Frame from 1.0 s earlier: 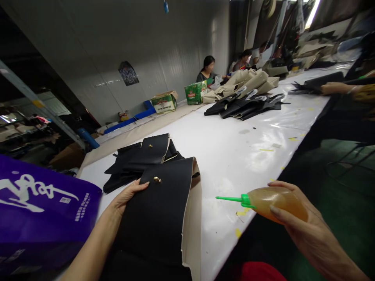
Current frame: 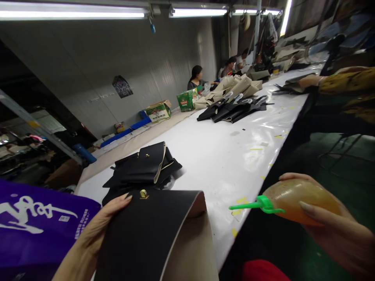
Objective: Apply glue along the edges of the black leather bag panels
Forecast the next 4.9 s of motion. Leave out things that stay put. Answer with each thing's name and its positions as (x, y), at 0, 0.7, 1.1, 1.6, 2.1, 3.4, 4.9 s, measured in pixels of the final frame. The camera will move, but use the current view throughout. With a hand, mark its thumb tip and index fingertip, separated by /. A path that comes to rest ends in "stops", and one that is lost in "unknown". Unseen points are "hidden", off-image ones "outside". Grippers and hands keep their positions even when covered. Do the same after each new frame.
black leather bag body with gold clasp: (155, 238) (153, 235) (154, 240) (166, 227) hidden (175, 204) (176, 202)
amber glue bottle with green nozzle: (299, 202) (232, 216) (240, 214) (268, 212) (273, 201) (229, 186) (225, 183)
left hand: (139, 201)/(141, 194) (137, 197)/(139, 185) (128, 202)/(127, 197) (152, 180)/(152, 175) unknown
right hand: (293, 201)/(284, 178) (227, 216)/(230, 201) (235, 214)/(238, 200) (261, 209)/(262, 194) (268, 199)/(268, 182) (224, 186)/(227, 179) (220, 184)/(222, 176)

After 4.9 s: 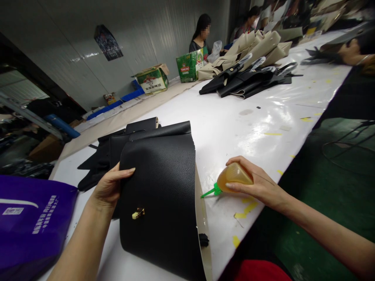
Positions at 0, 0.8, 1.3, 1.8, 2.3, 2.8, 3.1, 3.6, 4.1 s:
amber glue bottle with green nozzle: (234, 180) (239, 192) (247, 210) (245, 221) (255, 226) (257, 236) (260, 231) (259, 233) (256, 242)
left hand: (136, 171)/(137, 159) (134, 170)/(134, 157) (131, 172)/(131, 158) (130, 173)/(130, 159) (128, 175)/(127, 161) (128, 175)/(129, 160) (129, 175)/(129, 161) (127, 174)/(128, 161) (126, 175)/(125, 160)
right hand: (225, 183)/(229, 169) (231, 194)/(232, 178) (238, 215)/(237, 193) (238, 223)/(238, 201) (248, 233)/(249, 208) (250, 242)/(249, 215) (251, 236)/(252, 211) (251, 236)/(251, 211) (250, 251)/(248, 221)

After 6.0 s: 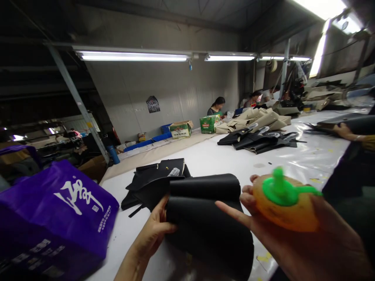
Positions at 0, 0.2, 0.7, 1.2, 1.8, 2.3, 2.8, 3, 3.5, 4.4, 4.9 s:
black leather bag body with gold clasp: (205, 222) (203, 232) (193, 228) (167, 228) (178, 242) (180, 243) (181, 248) stops
amber glue bottle with green nozzle: (285, 203) (242, 201) (210, 188) (333, 217) (266, 235) (253, 233) (252, 235) (257, 253) (257, 251) (258, 268) (252, 247)
left hand: (179, 229)/(177, 189) (181, 233)/(182, 188) (177, 200)/(184, 193) (149, 206)/(148, 200) (161, 209)/(159, 203) (163, 211)/(161, 205) (162, 213)/(158, 209) (160, 214)/(158, 208) (159, 215)/(157, 209) (158, 213)/(156, 207) (158, 212)/(157, 206)
right hand: (299, 193)/(274, 183) (253, 183)/(239, 179) (216, 177)/(208, 175) (364, 205)/(328, 197) (258, 234)/(264, 221) (247, 231)/(251, 220) (247, 234)/(252, 224) (249, 246)/(251, 234) (252, 250)/(254, 237) (251, 263)/(252, 247) (246, 243)/(248, 229)

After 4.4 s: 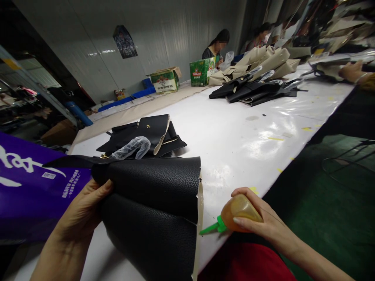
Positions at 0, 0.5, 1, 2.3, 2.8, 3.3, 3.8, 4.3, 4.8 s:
black leather bag body with gold clasp: (151, 211) (153, 211) (152, 211) (140, 228) (143, 230) (143, 235) (141, 238) (139, 235) (139, 236)
amber glue bottle with green nozzle: (240, 214) (236, 195) (236, 188) (242, 213) (243, 220) (245, 262) (246, 248) (240, 223) (240, 239)
left hand: (116, 178)/(120, 169) (117, 176)/(121, 168) (116, 178)/(120, 170) (98, 212)/(95, 195) (102, 219)/(101, 202) (100, 241)/(96, 219) (95, 253)/(95, 224) (90, 257)/(93, 232) (88, 258)/(92, 230)
right hand: (234, 211)/(235, 196) (231, 193)/(234, 180) (230, 190)/(234, 177) (235, 212)/(241, 196) (235, 223)/(238, 206) (238, 254)/(237, 227) (240, 251)/(242, 226) (235, 226)/(239, 207) (234, 242)/(235, 220)

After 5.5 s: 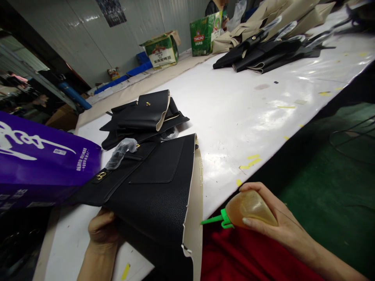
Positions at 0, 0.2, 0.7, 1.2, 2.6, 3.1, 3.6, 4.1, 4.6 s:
black leather bag body with gold clasp: (149, 201) (149, 201) (149, 202) (150, 200) hidden hidden (39, 163) hidden hidden
amber glue bottle with green nozzle: (249, 211) (252, 229) (253, 216) (246, 204) (271, 110) (270, 118) stops
right hand: (243, 218)/(244, 196) (244, 226)/(243, 201) (244, 211)/(247, 193) (241, 209)/(243, 189) (255, 122)/(257, 112) (229, 176)/(226, 157) (233, 146)/(223, 136) unknown

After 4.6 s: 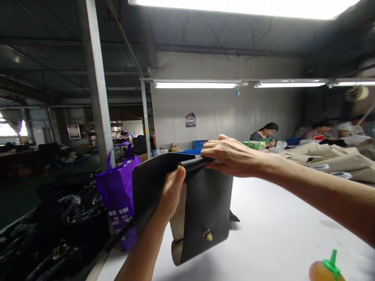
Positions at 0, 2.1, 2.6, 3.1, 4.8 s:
black leather bag body with gold clasp: (193, 203) (227, 225) (223, 203) (235, 233) hidden
right hand: (204, 164)/(210, 164) (222, 163)/(218, 155) (207, 159)/(206, 157) (201, 179)/(199, 175) outside

